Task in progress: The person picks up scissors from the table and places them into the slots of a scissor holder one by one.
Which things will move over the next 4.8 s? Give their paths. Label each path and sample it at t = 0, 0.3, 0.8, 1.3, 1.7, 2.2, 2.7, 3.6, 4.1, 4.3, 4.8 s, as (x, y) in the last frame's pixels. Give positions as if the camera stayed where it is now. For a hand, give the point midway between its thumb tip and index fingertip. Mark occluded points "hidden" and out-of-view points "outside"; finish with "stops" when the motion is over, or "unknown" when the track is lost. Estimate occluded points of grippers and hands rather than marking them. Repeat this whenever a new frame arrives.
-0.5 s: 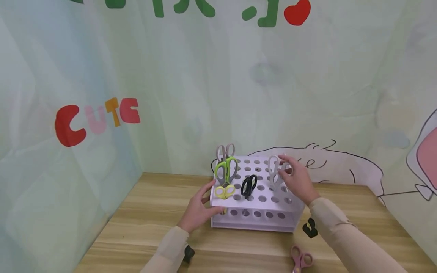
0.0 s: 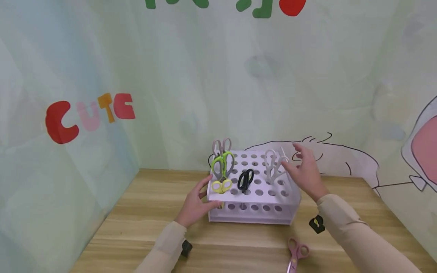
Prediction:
pink scissors: (294, 256) (294, 256) (294, 256) (294, 256) (292, 259) (297, 260) (300, 259) (297, 247) (296, 235) (294, 229) (290, 204)
right hand: (279, 152) (287, 156) (285, 193) (284, 224) (285, 239) (282, 243) (283, 243) (282, 233) (282, 217) (281, 211) (278, 189)

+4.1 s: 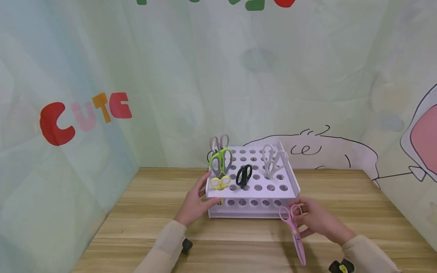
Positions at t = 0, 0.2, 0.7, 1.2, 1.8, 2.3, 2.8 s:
pink scissors: (295, 230) (293, 224) (288, 200) (283, 182) (280, 168) (276, 172) (275, 178)
right hand: (281, 212) (280, 206) (277, 185) (275, 168) (275, 158) (271, 166) (267, 173)

